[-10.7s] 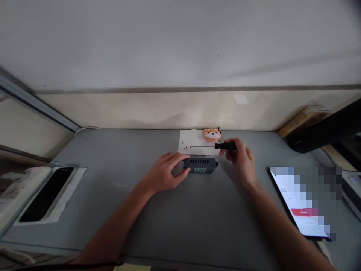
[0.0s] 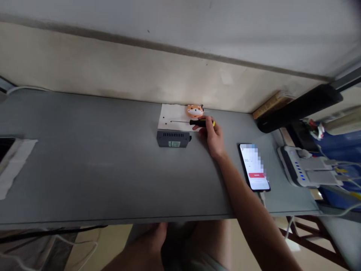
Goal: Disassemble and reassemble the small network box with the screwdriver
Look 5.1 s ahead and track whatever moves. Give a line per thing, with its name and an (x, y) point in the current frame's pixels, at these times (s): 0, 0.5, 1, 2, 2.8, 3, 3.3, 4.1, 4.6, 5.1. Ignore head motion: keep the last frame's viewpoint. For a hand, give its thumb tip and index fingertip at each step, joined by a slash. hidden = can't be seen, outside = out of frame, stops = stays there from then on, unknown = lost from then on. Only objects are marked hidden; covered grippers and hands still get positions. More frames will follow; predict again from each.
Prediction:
dark gray network box: (173, 139) (173, 139) (173, 139) (180, 136) (180, 135) (181, 135) (181, 135) (180, 137) (180, 136) (175, 135)
black and yellow screwdriver: (195, 123) (199, 120) (225, 122) (216, 128) (215, 128) (215, 127) (215, 127) (215, 126) (211, 120) (190, 123)
right hand: (210, 115)/(199, 120) (215, 114)/(203, 119) (254, 105)/(235, 118) (232, 110)/(223, 122) (232, 110)/(223, 122) (231, 110)/(223, 122) (231, 110)/(223, 122) (230, 110)/(221, 122) (227, 109)/(216, 118) (198, 118)/(191, 122)

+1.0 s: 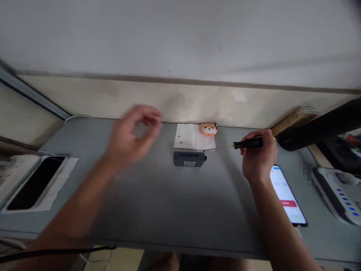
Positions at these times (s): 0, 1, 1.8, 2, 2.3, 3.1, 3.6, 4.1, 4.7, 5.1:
dark gray network box: (189, 159) (194, 157) (194, 157) (195, 157) (195, 157) (194, 158) (194, 158) (190, 157) (196, 161) (197, 163)
black and yellow screwdriver: (240, 145) (230, 148) (229, 148) (229, 148) (229, 148) (228, 147) (224, 141) (203, 144) (216, 141) (225, 139)
tiny black screw: (181, 142) (181, 142) (181, 142) (181, 142) (181, 142) (181, 142) (181, 142) (182, 142) (191, 142) (197, 139)
right hand: (268, 129)/(250, 140) (245, 131)/(236, 143) (245, 131)/(236, 142) (244, 131)/(236, 142) (244, 131)/(236, 143) (244, 132)/(235, 142) (240, 130)/(229, 138) (211, 140)/(204, 142) (232, 132)/(219, 138) (242, 129)/(228, 137)

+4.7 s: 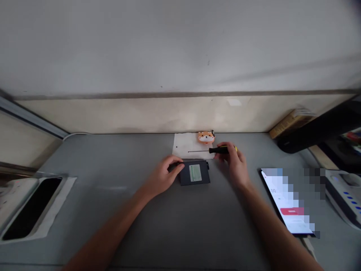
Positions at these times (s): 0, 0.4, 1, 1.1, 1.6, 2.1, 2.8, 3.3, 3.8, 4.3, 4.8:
black and yellow screwdriver: (213, 151) (222, 148) (228, 146) (229, 147) (216, 158) (212, 159) (213, 159) (212, 161) (213, 163) (200, 154) (195, 154)
tiny black screw: (188, 151) (195, 149) (200, 147) (200, 149) (183, 169) hidden hidden hidden hidden hidden hidden
left hand: (182, 164)/(184, 164) (188, 186)/(190, 162) (187, 186)/(190, 170) (187, 182)/(189, 171) (174, 160)/(182, 166) (174, 170)/(183, 172) (173, 172)/(184, 174) (172, 172)/(183, 174) (172, 170)/(182, 173) (173, 171)/(183, 173) (175, 173)/(183, 176)
right hand: (228, 141)/(216, 147) (238, 137)/(225, 145) (248, 136)/(233, 143) (249, 137)/(235, 144) (232, 144)/(222, 152) (225, 146)/(216, 154) (226, 146)/(217, 154) (228, 148)/(219, 157) (229, 152)/(218, 158) (208, 152)/(202, 151) (201, 156)/(195, 152)

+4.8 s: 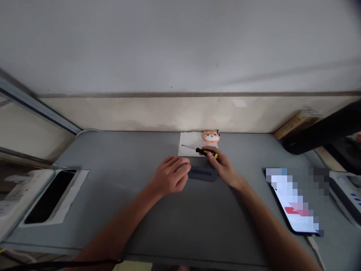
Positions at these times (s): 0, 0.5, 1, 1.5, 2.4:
black and yellow screwdriver: (201, 151) (227, 149) (241, 157) stops
tiny black screw: (183, 145) (200, 148) (214, 166) hidden hidden
left hand: (183, 168)/(190, 171) (182, 167)/(192, 172) (200, 178)/(208, 173) (203, 177)/(214, 171) (204, 177)/(216, 169)
right hand: (207, 153)/(201, 150) (244, 140)/(231, 146) (254, 145)/(248, 153) stops

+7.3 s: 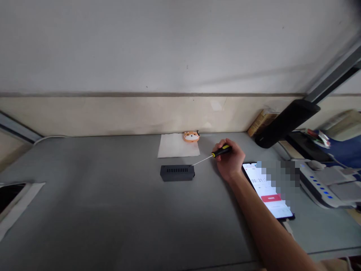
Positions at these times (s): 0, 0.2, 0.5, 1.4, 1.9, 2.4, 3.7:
black and yellow screwdriver: (216, 154) (215, 154) (216, 155) (219, 153) (220, 153) (221, 152) (196, 188)
right hand: (225, 139)/(222, 148) (224, 140)/(223, 148) (225, 140)/(223, 147) (229, 140)/(227, 147) (230, 139)/(227, 148) (232, 139)/(229, 147) (203, 174)/(198, 191)

